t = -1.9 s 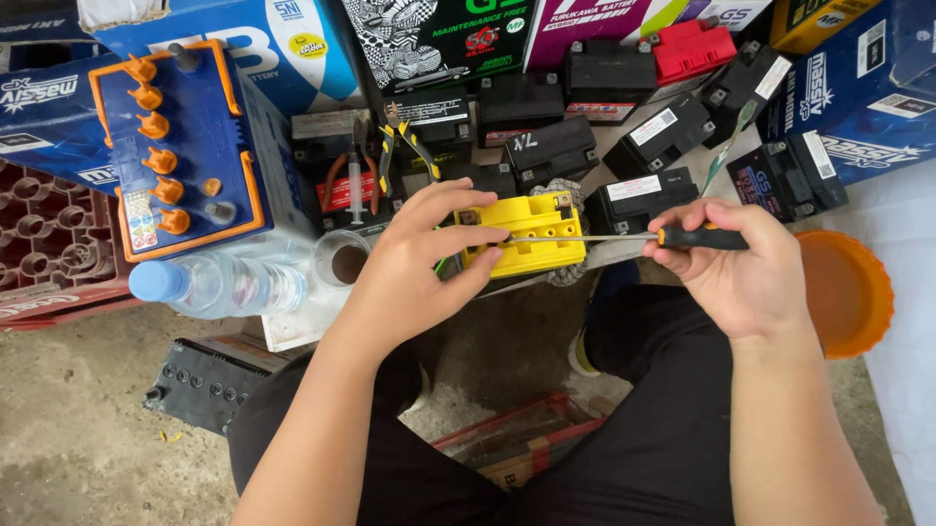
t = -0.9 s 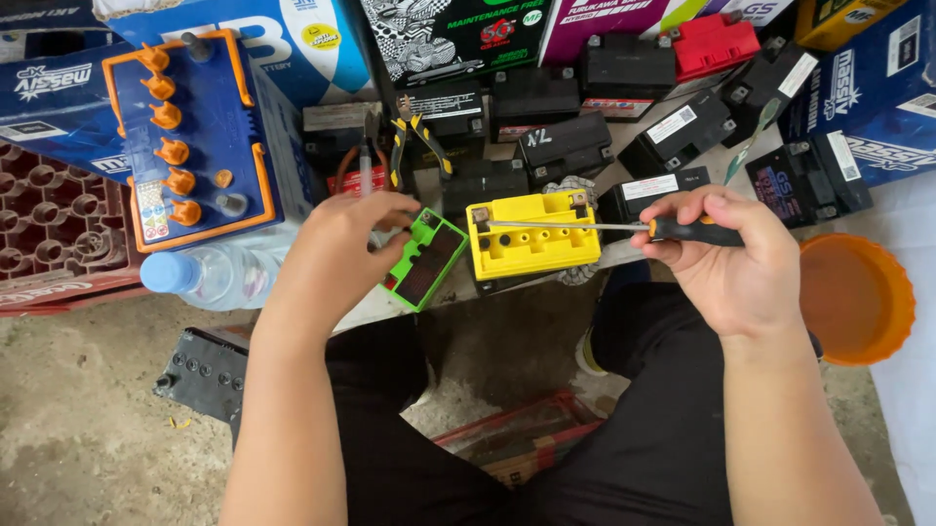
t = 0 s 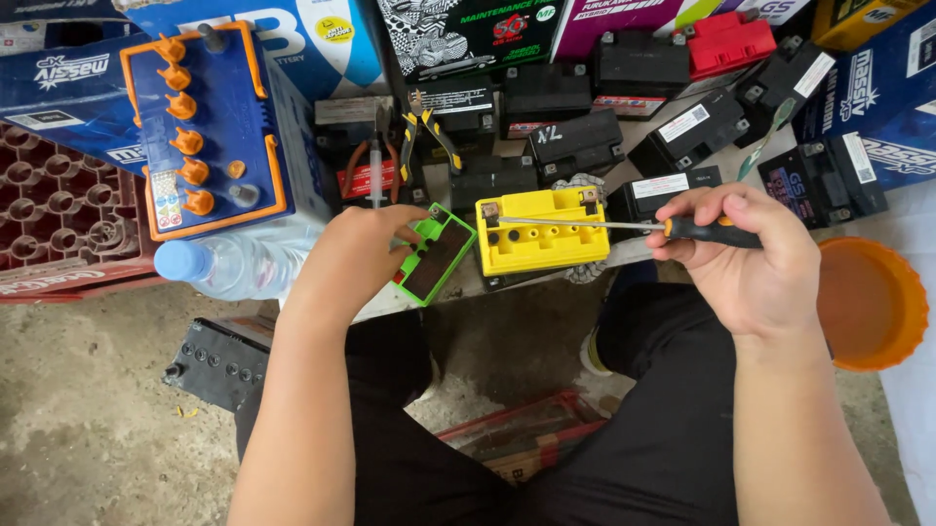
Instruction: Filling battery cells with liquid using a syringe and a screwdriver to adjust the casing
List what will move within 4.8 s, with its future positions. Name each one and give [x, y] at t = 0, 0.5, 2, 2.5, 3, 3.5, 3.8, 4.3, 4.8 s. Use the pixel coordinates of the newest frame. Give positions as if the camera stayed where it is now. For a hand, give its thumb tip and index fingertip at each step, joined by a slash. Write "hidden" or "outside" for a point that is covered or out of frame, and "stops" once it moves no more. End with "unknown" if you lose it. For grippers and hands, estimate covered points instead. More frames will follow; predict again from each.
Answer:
screwdriver with black and orange handle: [664, 228] [675, 235] [685, 250] [684, 246] [679, 240] [674, 237] [673, 237] [686, 251] [680, 259]
left hand: [383, 258]/[428, 218] [406, 241]/[427, 206] [500, 231]/[513, 186] [503, 231]/[512, 188] [502, 227]/[515, 189] [503, 225]/[516, 188] [503, 225]/[516, 188] [510, 256]/[524, 199] [511, 276]/[519, 211]
right hand: [730, 209]/[703, 225] [749, 206]/[712, 230] [769, 227]/[721, 255] [762, 218]/[719, 246] [753, 211]/[719, 233] [745, 208]/[716, 230] [741, 207]/[716, 230] [773, 220]/[730, 255] [764, 240]/[728, 267]

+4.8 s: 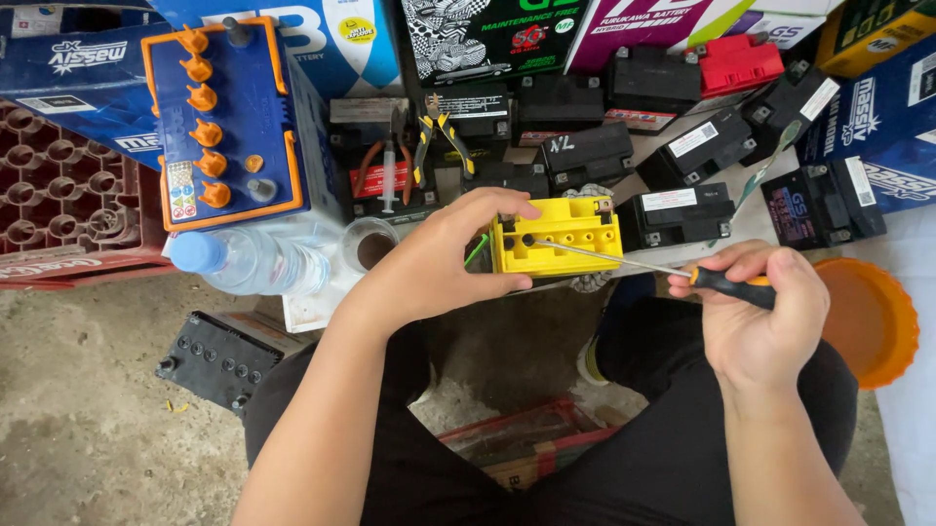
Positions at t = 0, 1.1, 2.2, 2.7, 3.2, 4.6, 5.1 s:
screwdriver with black and orange handle: [689, 275] [687, 269] [668, 257] [675, 253] [677, 248] [676, 287] [671, 283]
left hand: [524, 284]/[535, 220] [510, 250]/[522, 237] [510, 251]/[522, 241] [502, 241]/[514, 230] [413, 271]/[425, 259] [499, 240]/[515, 215] [501, 242]/[514, 220]
right hand: [772, 260]/[736, 284] [772, 248]/[733, 271] [738, 232]/[711, 253] [741, 228]/[717, 249] [752, 225]/[722, 244] [775, 280]/[726, 300] [762, 270]/[716, 296]

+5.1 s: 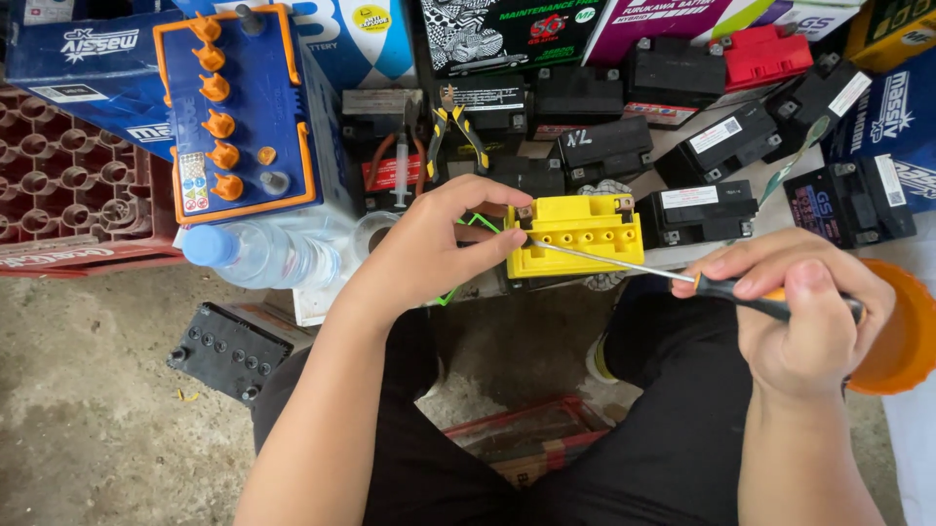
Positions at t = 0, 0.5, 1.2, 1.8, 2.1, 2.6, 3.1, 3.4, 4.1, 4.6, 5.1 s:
screwdriver with black and orange handle: [693, 281] [694, 268] [687, 252] [693, 266] [693, 268] [692, 265] [685, 260] [677, 257] [681, 263] [667, 263] [665, 266]
left hand: [518, 236]/[532, 213] [519, 235]/[532, 213] [518, 236]/[536, 232] stops
right hand: [791, 269]/[740, 295] [786, 244]/[743, 275] [761, 220]/[738, 250] [786, 238]/[741, 268] [783, 243]/[742, 272] [782, 238]/[741, 267] [762, 235]/[734, 260] [747, 232]/[723, 257] [773, 238]/[732, 266] [730, 242]/[714, 263] [728, 248]/[714, 264]

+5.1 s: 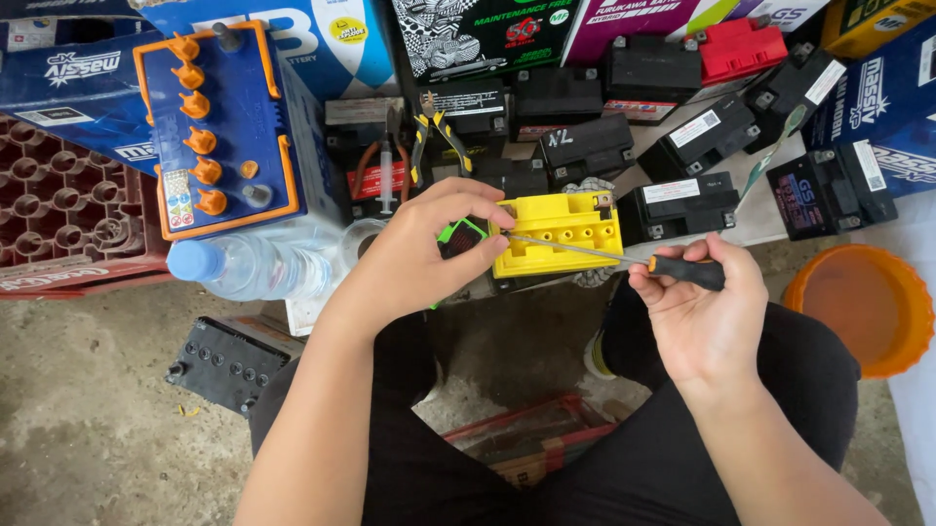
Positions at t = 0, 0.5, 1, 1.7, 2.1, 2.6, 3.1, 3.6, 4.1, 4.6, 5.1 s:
right hand: [708, 242]/[694, 259] [706, 243]/[691, 263] [705, 244]/[691, 263] [705, 246]/[688, 264] [704, 245]/[689, 267] [710, 243]/[690, 270] [710, 243]/[688, 270] [719, 239]/[693, 265] [737, 248]/[706, 272] [731, 248]/[701, 268] [701, 248]/[666, 242]

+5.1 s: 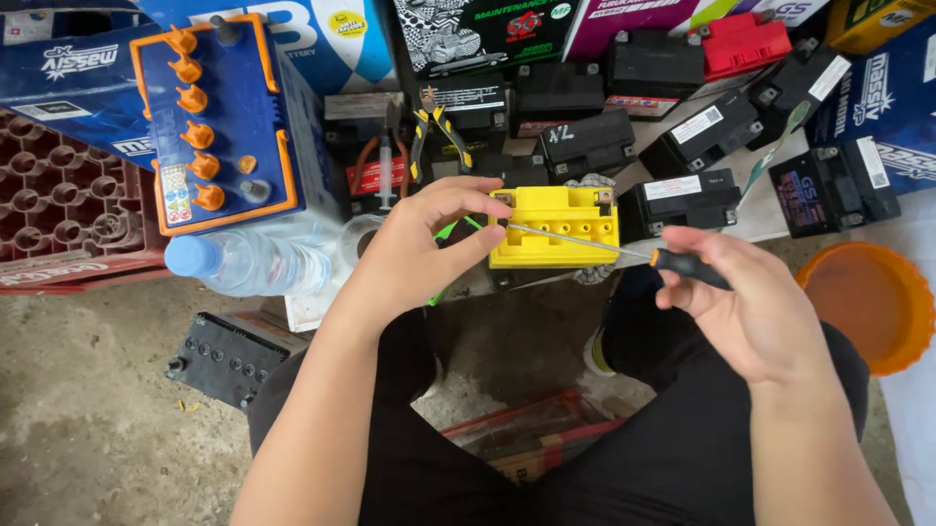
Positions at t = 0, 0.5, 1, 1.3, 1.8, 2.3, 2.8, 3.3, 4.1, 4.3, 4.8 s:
screwdriver with black and orange handle: [649, 257] [640, 275] [611, 278] [627, 264] [650, 207] [695, 203] [746, 169] [655, 142] [595, 126] [591, 125] [600, 116]
left hand: [499, 231]/[511, 215] [497, 230]/[515, 215] [485, 217]/[498, 202] [435, 210]/[449, 195] [402, 262]/[416, 251] [404, 266]/[416, 244] [409, 259]/[414, 254] [415, 259]/[418, 237] [391, 214]/[389, 194] [392, 225]/[389, 196] [384, 222]/[392, 201]
right hand: [705, 244]/[670, 237] [631, 298]/[628, 265] [612, 296]/[614, 266] [638, 278]/[636, 251] [671, 214]/[675, 200] [678, 209]/[685, 199] [700, 201]/[695, 168] [625, 178]/[634, 143] [599, 166]/[614, 143] [595, 167]/[613, 141] [623, 152]/[630, 125]

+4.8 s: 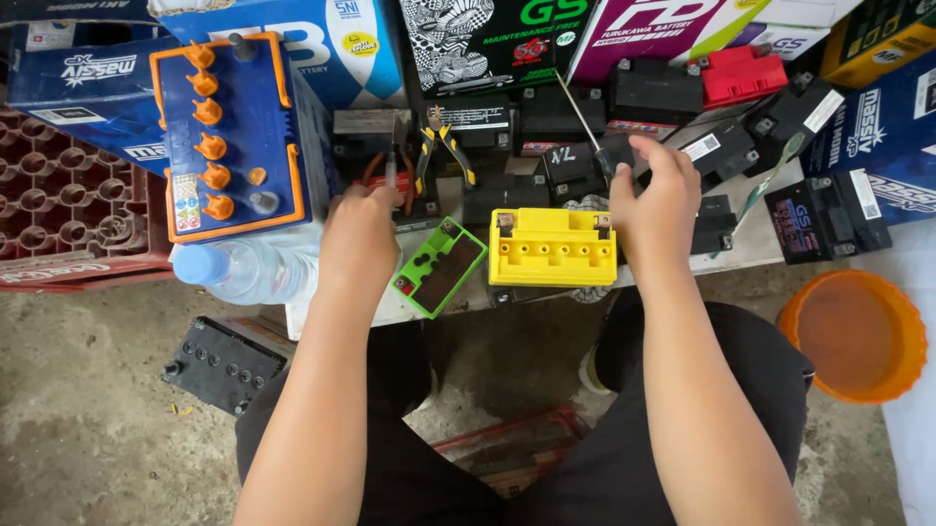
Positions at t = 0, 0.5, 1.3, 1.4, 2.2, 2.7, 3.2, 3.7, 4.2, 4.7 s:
clear plastic syringe: [390, 171] [395, 160] [551, 215] [573, 182] [554, 129] [541, 142] [512, 162] [507, 171] [517, 162] [516, 153]
left hand: [388, 228]/[396, 207] [389, 205]/[395, 176] [517, 240]/[543, 200] [508, 218]/[526, 162] [453, 155]/[477, 149] [397, 350]/[378, 303] [456, 205]/[464, 141] [493, 214]/[514, 132] [509, 218]/[534, 179] [522, 206]/[540, 173]
right hand: [624, 168]/[632, 142] [656, 155]/[659, 122] [551, 233]/[560, 193] [556, 222]/[566, 187] [535, 175]/[549, 78] [526, 181]/[540, 89] [506, 199]/[507, 122] [510, 202]/[503, 148] [519, 165]/[499, 151] [519, 157]/[502, 141]

